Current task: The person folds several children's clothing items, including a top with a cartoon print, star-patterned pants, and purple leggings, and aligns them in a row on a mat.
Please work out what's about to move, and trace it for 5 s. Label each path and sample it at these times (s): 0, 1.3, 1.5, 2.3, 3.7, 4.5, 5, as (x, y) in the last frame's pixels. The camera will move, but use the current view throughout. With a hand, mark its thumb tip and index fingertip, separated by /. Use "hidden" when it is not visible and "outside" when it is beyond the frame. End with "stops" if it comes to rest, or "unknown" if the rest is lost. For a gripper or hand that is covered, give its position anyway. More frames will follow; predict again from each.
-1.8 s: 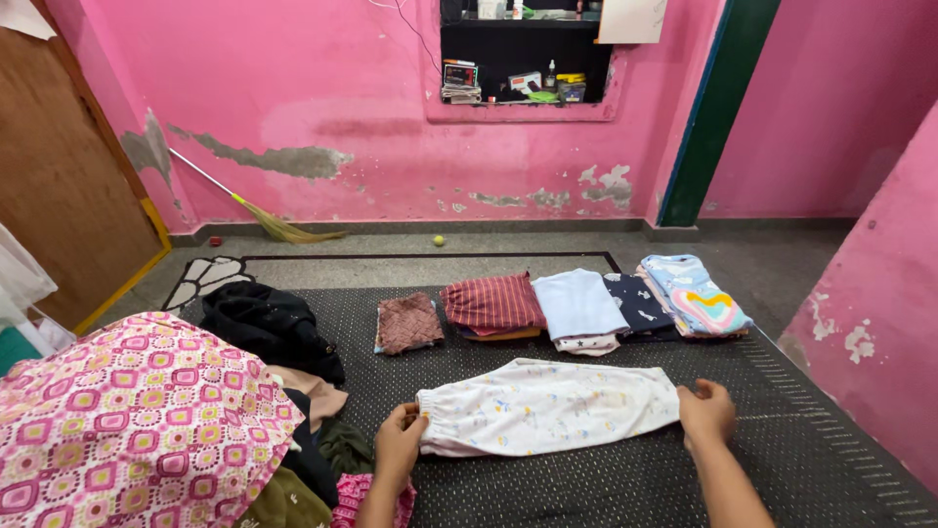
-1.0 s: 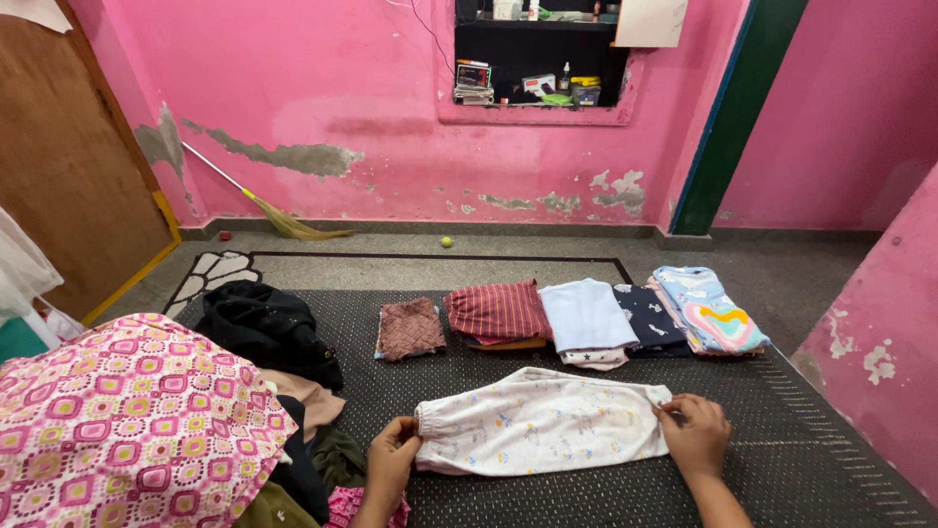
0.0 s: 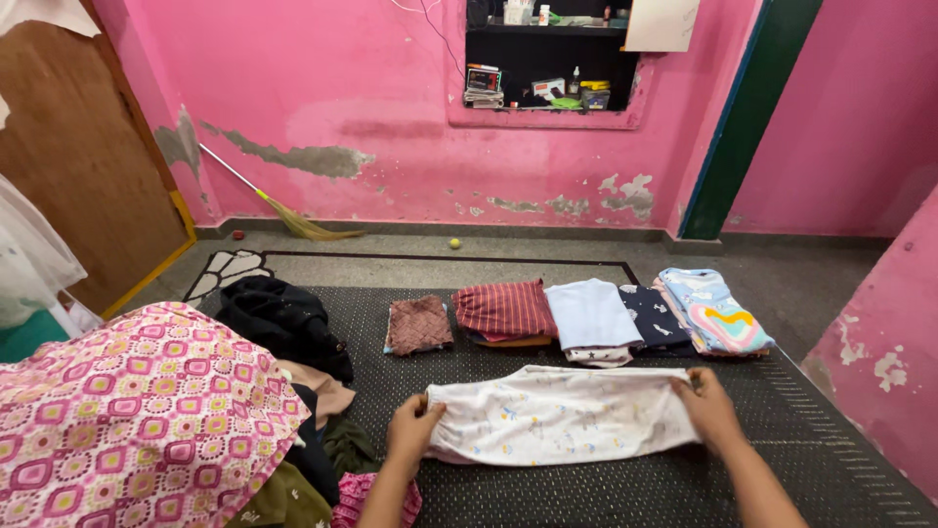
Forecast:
white printed children's pants: (560, 417) (571, 444) (572, 443) (572, 444) (553, 444) (519, 445) (529, 443)
left hand: (441, 406)/(433, 408) (533, 404)/(539, 398) (535, 406)/(534, 392) (546, 436)/(519, 397) (514, 453)/(483, 410) (498, 442)/(489, 419) (523, 436)/(506, 432)
right hand: (668, 378)/(681, 375) (629, 420)/(644, 418) (631, 422)/(646, 417) (626, 423)/(640, 411) (670, 431)/(701, 431) (560, 432)/(569, 426) (591, 444)/(603, 440)

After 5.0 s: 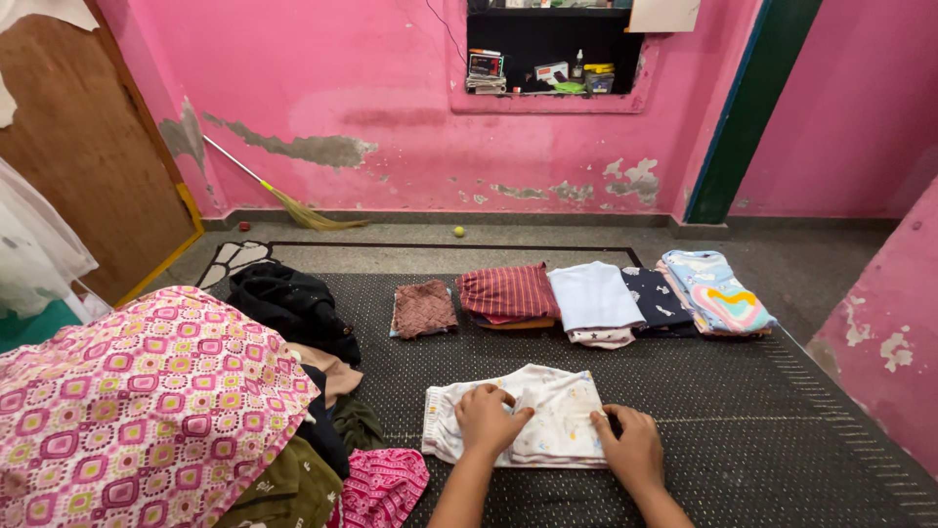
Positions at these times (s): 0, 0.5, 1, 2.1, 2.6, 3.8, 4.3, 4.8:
white printed children's pants: (533, 417) (520, 416) (528, 413) (500, 403) (500, 407) (448, 408) (454, 413) (459, 413)
left hand: (528, 410)/(511, 407) (492, 404)/(473, 386) (522, 422)/(508, 392) (494, 385)/(466, 359) (490, 414)/(487, 402) (434, 396)/(419, 374) (449, 375)/(431, 354) (460, 401)/(445, 408)
right hand: (595, 417)/(606, 413) (589, 413)/(603, 413) (572, 417)/(590, 410) (504, 439)/(512, 415) (528, 420)/(539, 412) (477, 442)/(488, 420) (469, 473)/(461, 449) (490, 433)/(498, 417)

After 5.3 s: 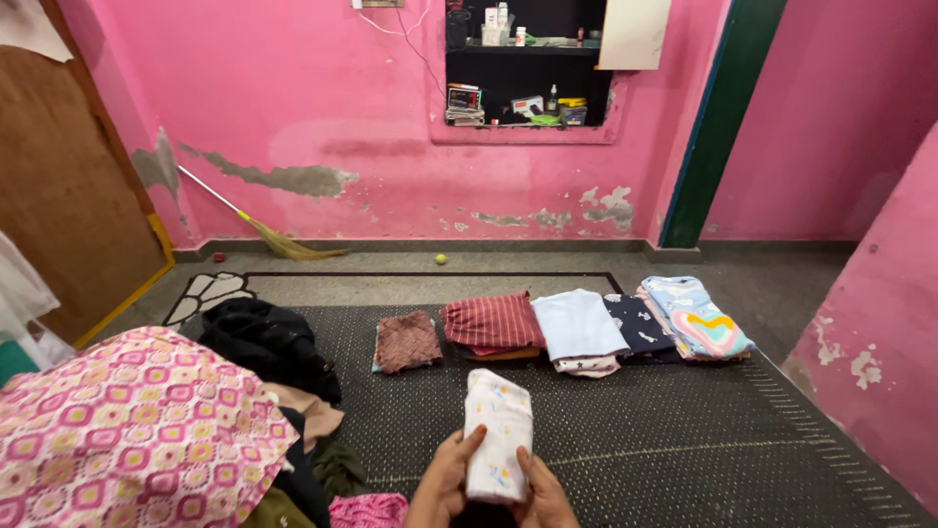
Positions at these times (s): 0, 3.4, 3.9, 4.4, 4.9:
white printed children's pants: (498, 436) (633, 306) stops
pink geometric-patterned garment: (135, 434) (135, 434) (135, 434) (135, 434) (19, 510)
right hand: (520, 454)/(507, 445) (607, 354)/(609, 334) (484, 477)/(489, 443) (492, 484)/(496, 447) (490, 483)/(493, 449)

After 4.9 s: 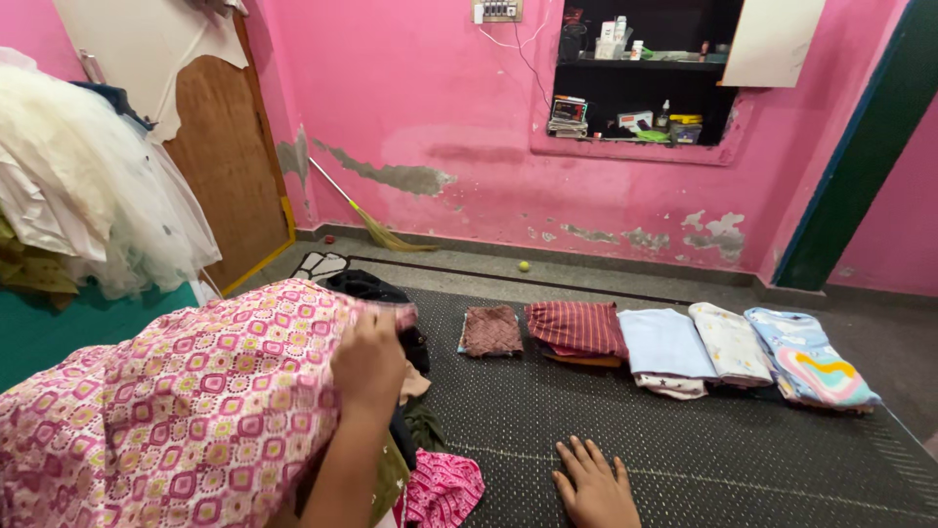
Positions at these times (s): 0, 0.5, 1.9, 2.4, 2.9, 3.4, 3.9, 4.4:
pink geometric-patterned garment: (183, 411) (203, 348) (640, 405) (660, 438) (688, 427) (682, 443) stops
left hand: (387, 329)/(387, 324) outside (492, 446)/(514, 436) (505, 504)/(516, 493) (581, 390)/(578, 391) (576, 460)/(575, 442) (689, 505)/(692, 481) (593, 438)/(563, 400)
right hand: (557, 475)/(564, 445) (549, 445)/(563, 418) (804, 473)/(768, 448) outside/(820, 521) (854, 522)/(851, 500) (838, 526)/(859, 508) (709, 491)/(715, 469) (741, 516)/(771, 492)

